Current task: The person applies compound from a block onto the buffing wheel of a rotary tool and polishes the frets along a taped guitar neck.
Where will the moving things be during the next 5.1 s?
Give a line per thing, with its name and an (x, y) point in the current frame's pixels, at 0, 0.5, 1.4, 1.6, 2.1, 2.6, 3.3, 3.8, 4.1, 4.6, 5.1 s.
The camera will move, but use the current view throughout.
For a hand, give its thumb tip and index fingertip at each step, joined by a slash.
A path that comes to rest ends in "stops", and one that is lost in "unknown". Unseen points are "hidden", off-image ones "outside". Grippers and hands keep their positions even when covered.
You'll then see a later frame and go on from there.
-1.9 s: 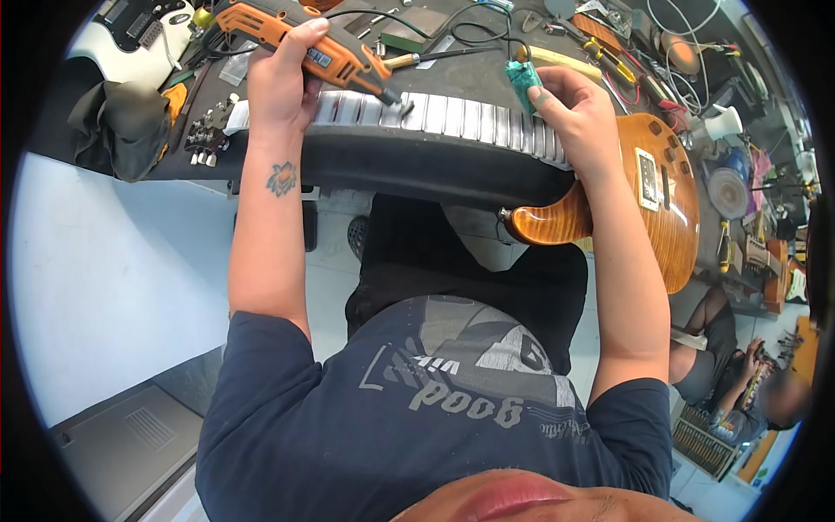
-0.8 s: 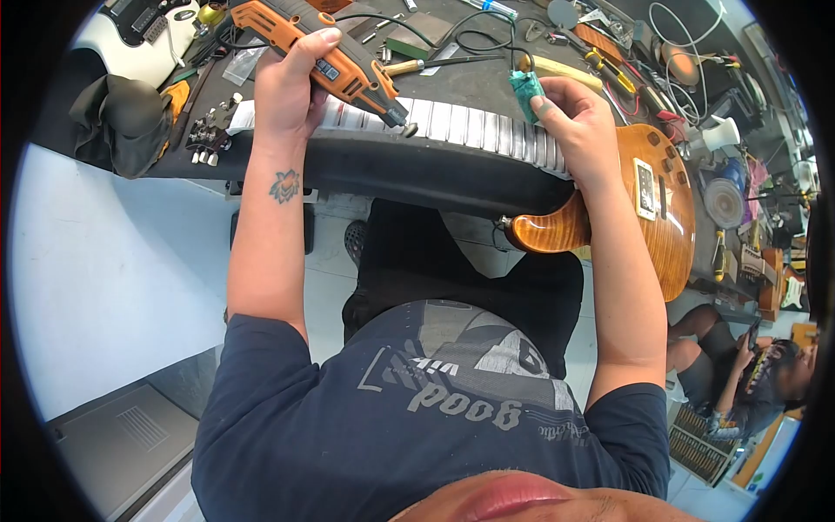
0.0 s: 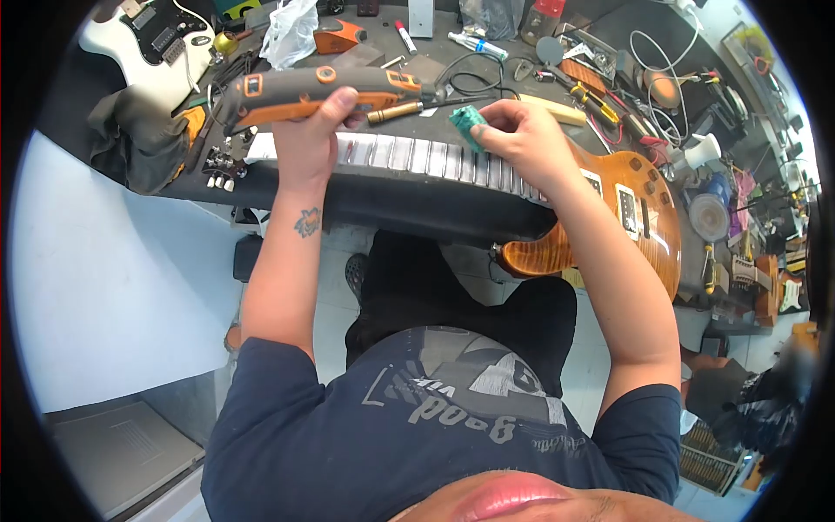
orange and grey rotary tool: (329, 95) (321, 96) (305, 89) (295, 89) (310, 87) (310, 87) (309, 92) (308, 95) (308, 99) (310, 87) (310, 86)
left hand: (344, 93)/(335, 72) (341, 93)/(334, 81) (309, 77)/(303, 71) (298, 71)/(298, 73) (318, 74)/(317, 77) (320, 74)/(318, 77) (320, 82)/(317, 84) (315, 86)/(316, 83) (315, 83)/(319, 92) (321, 74)/(319, 78) (321, 73)/(320, 77)

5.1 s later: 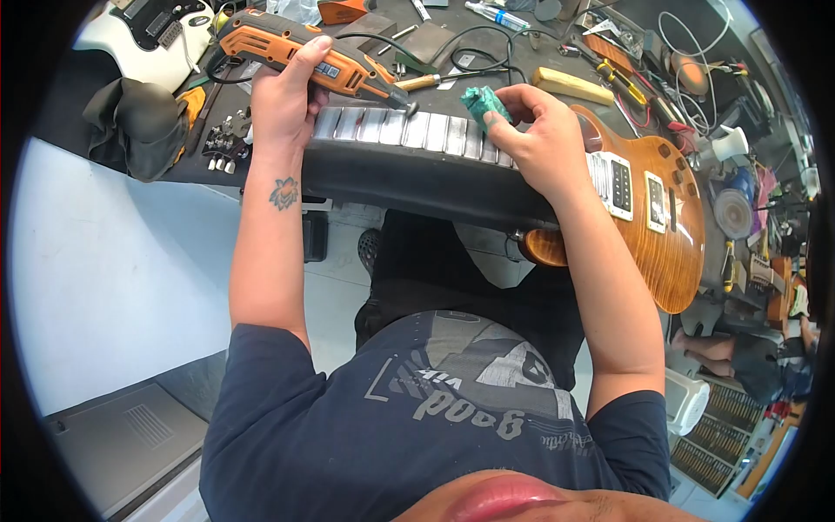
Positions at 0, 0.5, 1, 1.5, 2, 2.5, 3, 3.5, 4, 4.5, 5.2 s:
orange and grey rotary tool: (311, 57) (312, 65) (310, 60) (332, 73) (331, 73) (284, 66) (288, 62) (288, 63) (286, 66) stops
left hand: (323, 42)/(322, 47) (318, 51)/(320, 54) (320, 45)/(317, 46) (353, 72)/(345, 59) (346, 73)/(340, 58) (284, 51)/(283, 52) (294, 45)/(293, 48) (293, 46)/(292, 49) (291, 47)/(289, 49) (287, 56)/(289, 56) (288, 53)/(290, 54)

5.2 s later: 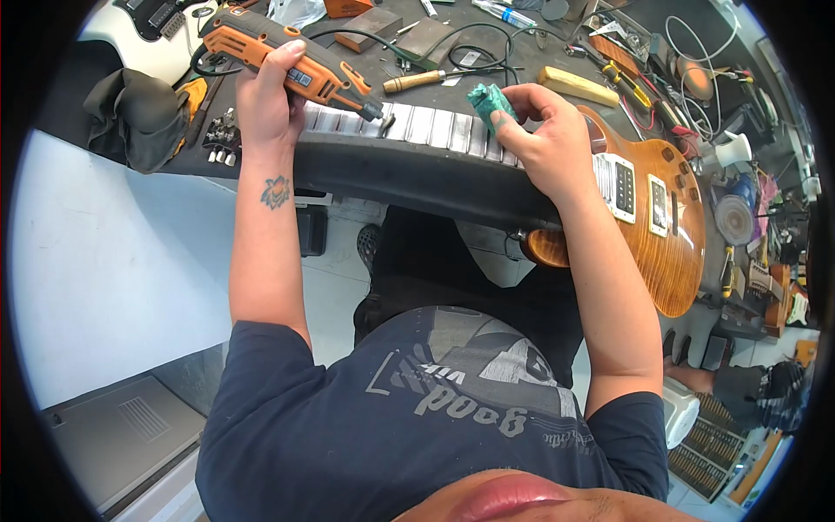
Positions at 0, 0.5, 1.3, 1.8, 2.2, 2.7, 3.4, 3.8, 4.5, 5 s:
orange and grey rotary tool: (288, 61) (270, 54) (270, 59) (271, 64) (267, 67) (269, 70) (270, 56) (286, 77) (285, 76) (238, 71)
green polishing compound block: (492, 104) (491, 104) (492, 105) (492, 105) (490, 105) (491, 105) (482, 101) (437, 91) stops
left hand: (292, 45)/(294, 46) (273, 36)/(272, 42) (272, 42)/(272, 41) (268, 50)/(272, 45) (265, 50)/(270, 53) (266, 55)/(274, 57) (265, 39)/(263, 36) (286, 78)/(278, 57) (296, 75)/(288, 63) (231, 45)/(236, 48)
right hand: (495, 119)/(500, 103) (494, 119)/(500, 102) (495, 117)/(499, 102) (496, 119)/(500, 103) (495, 119)/(499, 103) (495, 118)/(500, 102) (484, 115)/(489, 99) (440, 105)/(448, 91) stops

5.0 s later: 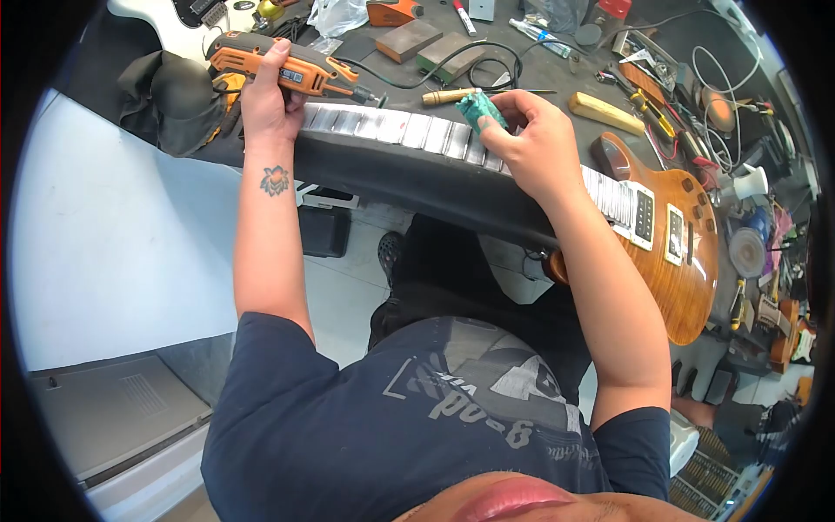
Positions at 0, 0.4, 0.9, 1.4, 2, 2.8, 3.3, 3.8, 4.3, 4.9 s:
left hand: (280, 42)/(284, 45) (298, 42)/(300, 45) (302, 42)/(304, 44) (304, 40)/(305, 44) (296, 48)/(301, 56) (296, 48)/(299, 56) (296, 43)/(300, 47) (303, 41)/(305, 45) (278, 43)/(286, 49) (283, 44)/(289, 44)

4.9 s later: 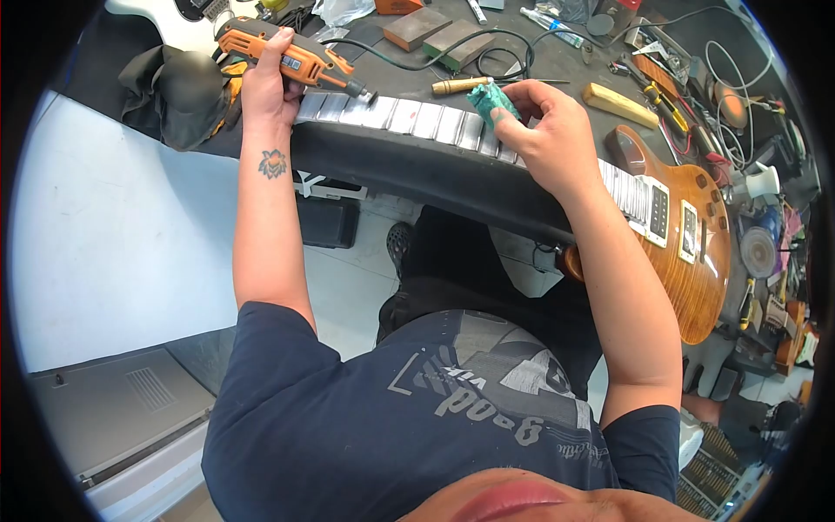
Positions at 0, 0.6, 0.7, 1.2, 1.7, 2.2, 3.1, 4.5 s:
orange and grey rotary tool: (286, 55) (283, 59) (282, 60) (280, 61) (341, 96) (316, 94) (309, 78) (276, 68)
left hand: (287, 33)/(293, 34) (281, 38)/(289, 44) (279, 38)/(288, 44) (274, 44)/(286, 46) (356, 90)/(334, 70) (328, 82)/(313, 67) (293, 59)/(295, 56) (273, 47)/(277, 45)

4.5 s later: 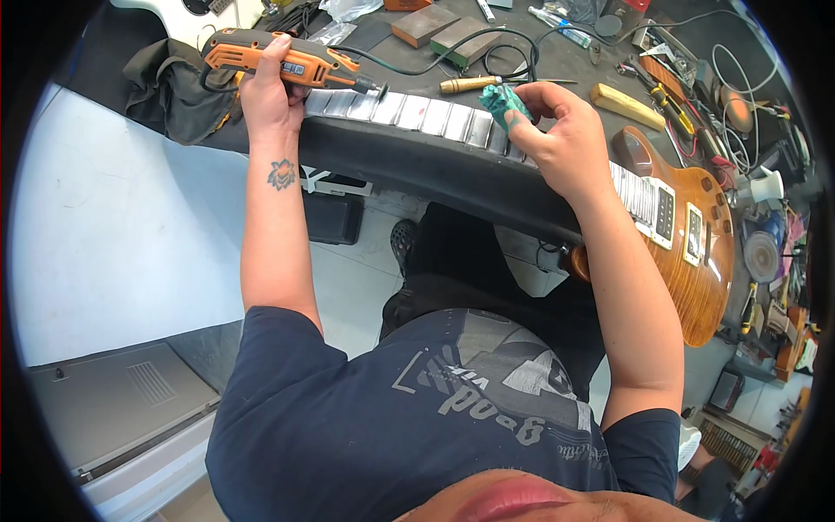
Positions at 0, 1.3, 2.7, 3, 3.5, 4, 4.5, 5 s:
orange and grey rotary tool: (283, 61) (276, 57) (269, 58) (267, 61) (263, 63) (263, 63) (260, 59) (240, 72)
left hand: (281, 40)/(285, 39) (275, 34)/(280, 37) (265, 41)/(274, 40) (261, 44)/(271, 41) (259, 47)/(269, 52) (257, 49)/(268, 48) (254, 40)/(261, 41) (234, 55)/(246, 55)

